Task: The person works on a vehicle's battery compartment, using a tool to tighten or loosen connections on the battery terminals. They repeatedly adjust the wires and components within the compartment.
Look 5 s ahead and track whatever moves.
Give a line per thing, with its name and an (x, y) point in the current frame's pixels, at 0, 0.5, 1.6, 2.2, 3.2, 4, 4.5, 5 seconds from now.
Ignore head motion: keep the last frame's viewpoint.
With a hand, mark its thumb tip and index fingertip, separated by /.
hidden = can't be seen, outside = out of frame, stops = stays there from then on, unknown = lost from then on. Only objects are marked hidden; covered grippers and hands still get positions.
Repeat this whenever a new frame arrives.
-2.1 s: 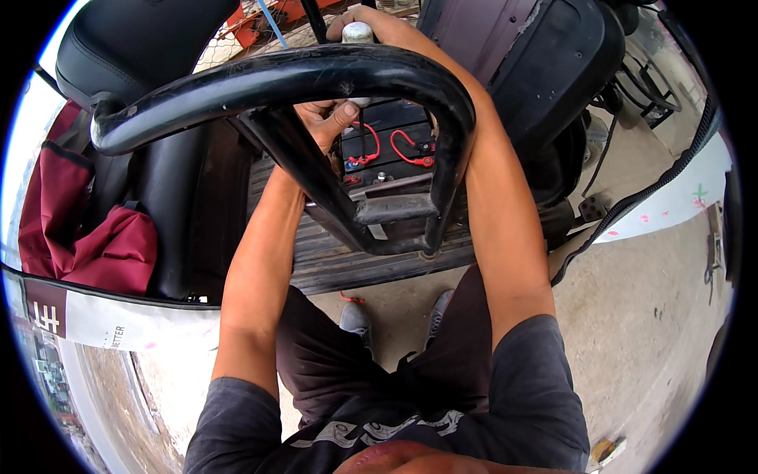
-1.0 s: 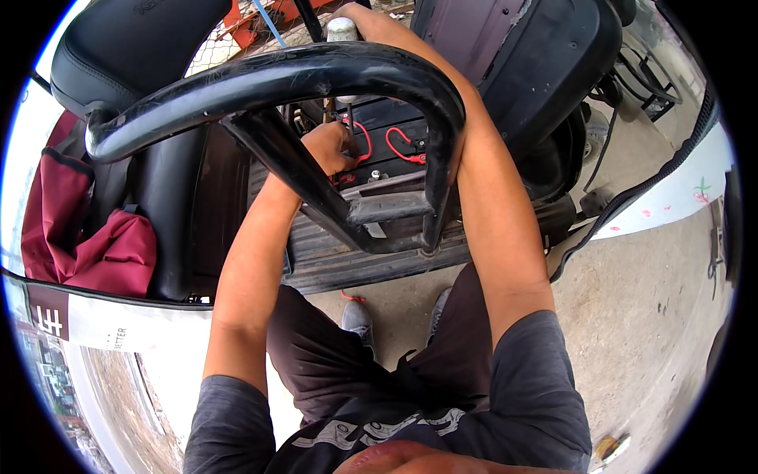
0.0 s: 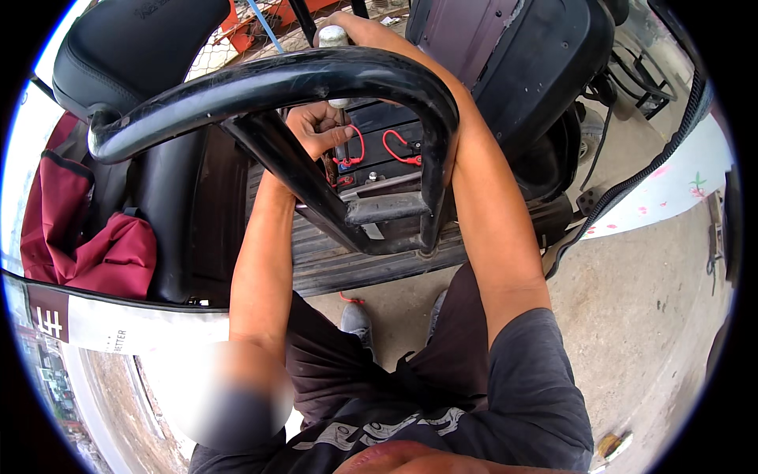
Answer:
screwdriver with a translucent white handle: (339, 103) (338, 103) hidden (334, 88) (329, 108) (328, 108) (327, 101) (330, 101)
left hand: (353, 136)/(339, 136) (351, 132)/(334, 135) (347, 123)/(343, 116) (353, 119)/(349, 113) (344, 116)/(339, 116) stops
right hand: (318, 64)/(315, 36) (319, 65)/(313, 36) (368, 147)/(361, 134) (312, 69)/(327, 16) (304, 81)/(309, 74) (309, 86)/(317, 75) (304, 82)/(313, 75) (310, 81)/(316, 75)

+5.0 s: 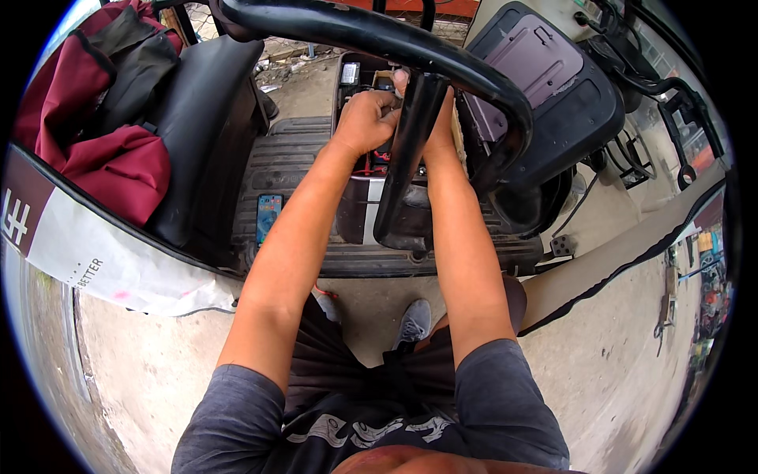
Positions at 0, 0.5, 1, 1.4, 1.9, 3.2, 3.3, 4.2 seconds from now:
right hand: (396, 74)/(397, 71) (393, 76)/(403, 69) (394, 79)/(401, 70) (392, 83)/(397, 73) stops

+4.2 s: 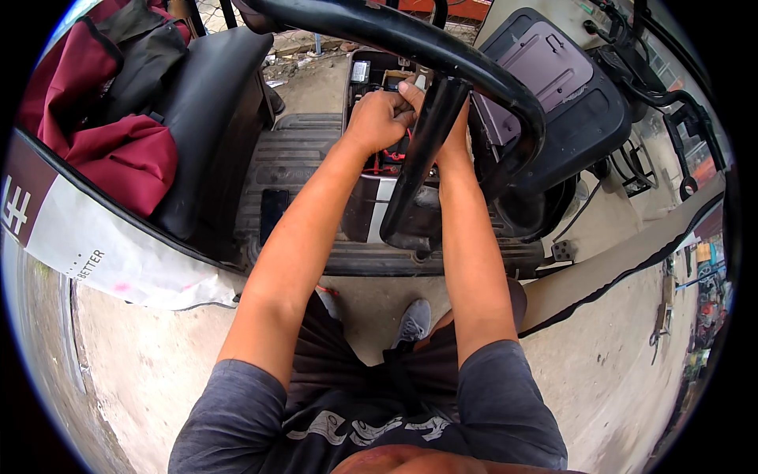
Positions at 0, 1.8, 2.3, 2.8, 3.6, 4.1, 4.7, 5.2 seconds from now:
screwdriver with a translucent white handle: (416, 90) (422, 96) (424, 95) (424, 94) (452, 88) stops
left hand: (415, 116)/(411, 114) (414, 118)/(407, 118) (416, 119)/(410, 117) (417, 120)/(409, 117) (383, 88)/(392, 81) (388, 84)/(393, 82) (386, 71)/(391, 81) (387, 73)/(391, 81)
right hand: (410, 88)/(418, 74) (418, 47)/(421, 53) (412, 49)/(413, 53) (420, 48)/(424, 53) (476, 45)/(475, 59) (517, 54)/(492, 67) (522, 58)/(499, 66) (509, 49)/(499, 64)

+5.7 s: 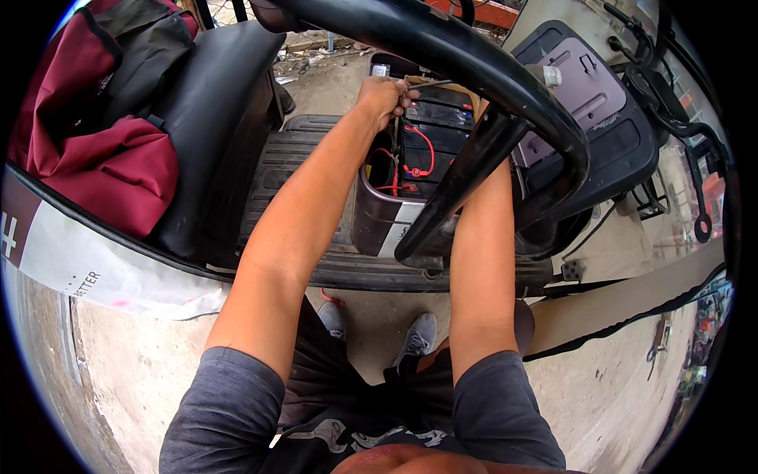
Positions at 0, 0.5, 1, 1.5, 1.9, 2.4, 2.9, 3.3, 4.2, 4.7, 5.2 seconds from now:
screwdriver with a translucent white handle: (464, 82) (455, 81) (449, 75) (447, 76) (448, 76) (446, 77) (444, 78) stops
left hand: (404, 82)/(410, 86) (408, 109)/(413, 104) (406, 112)/(409, 109) (404, 107)/(407, 105) (403, 108)/(407, 110) (407, 113)/(412, 117) (403, 116)/(413, 115) (408, 115)/(405, 122) (414, 108)/(413, 114) stops
right hand: (499, 52)/(526, 75) (476, 53)/(493, 39) (453, 53)/(464, 42) (450, 50)/(458, 44) (449, 50)/(457, 44) (448, 52)/(456, 48) (443, 53)/(455, 52) (439, 56)/(449, 51) (433, 57)/(444, 46) stops

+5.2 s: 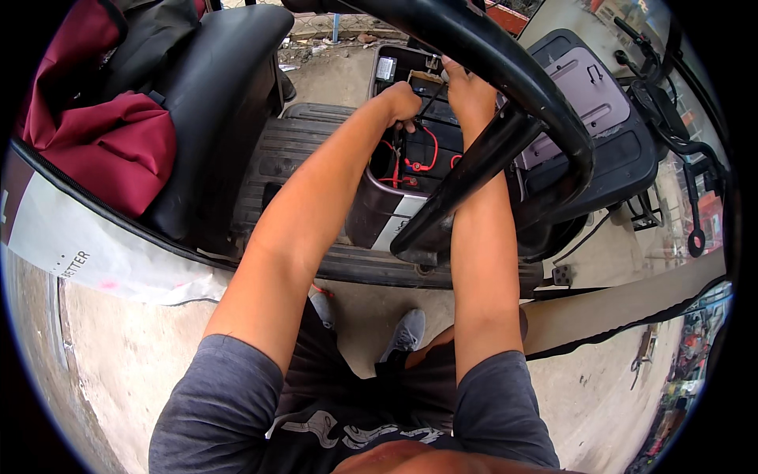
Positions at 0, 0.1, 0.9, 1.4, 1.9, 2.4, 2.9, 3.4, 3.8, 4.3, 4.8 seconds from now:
screwdriver with a translucent white handle: (445, 77) (446, 77) (458, 31) (439, 28) (443, 27) (450, 22) (434, 16) (442, 25) (443, 21) (450, 22) (440, 21)
left hand: (416, 105)/(416, 115) (417, 106)/(416, 116) (431, 91)/(425, 81) (424, 95)/(420, 78) (421, 87)/(425, 71) (429, 90)/(431, 74) (422, 88)/(422, 80) (430, 89)/(432, 77) (422, 84)/(422, 77) (426, 87)/(425, 81) (422, 89)/(424, 84)
right hand: (442, 55)/(455, 42) (441, 55)/(455, 43) (431, 53)/(448, 50) (428, 50)/(441, 49) (441, 48)/(450, 44) (437, 46)/(451, 37) (427, 43)/(440, 38) (435, 42)/(456, 36) (429, 36)/(450, 24) stops

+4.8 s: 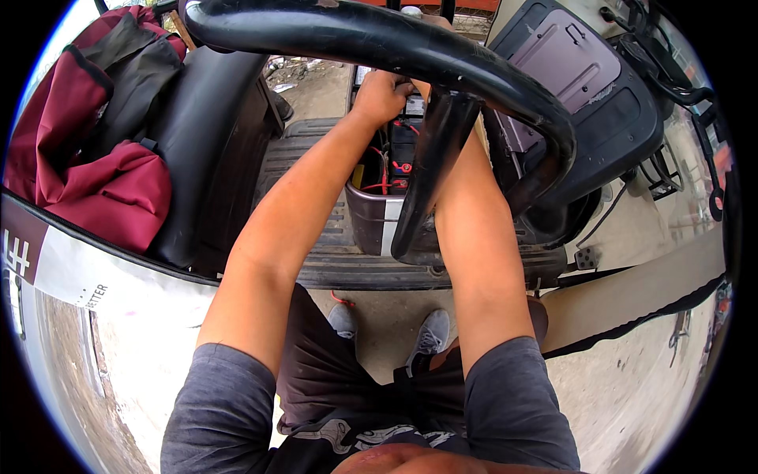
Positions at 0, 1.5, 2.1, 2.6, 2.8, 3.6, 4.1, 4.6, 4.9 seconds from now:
screwdriver with a translucent white handle: (411, 14) (416, 70) (420, 74) (418, 79) (415, 74) (418, 85) (426, 83) (426, 90) hidden
left hand: (411, 87)/(411, 81) (416, 84)/(417, 75) (413, 84)/(415, 80) (414, 84)/(419, 78) (408, 84)/(412, 81) (413, 87)/(417, 75) (421, 85)/(425, 78) stops
right hand: (398, 28)/(417, 16) (404, 41)/(424, 17) (405, 37)/(431, 22) (402, 38)/(416, 24) (395, 20)/(414, 17) (393, 13)/(402, 14) (398, 29)/(406, 21) (406, 21)/(413, 21) (415, 19)/(422, 21)

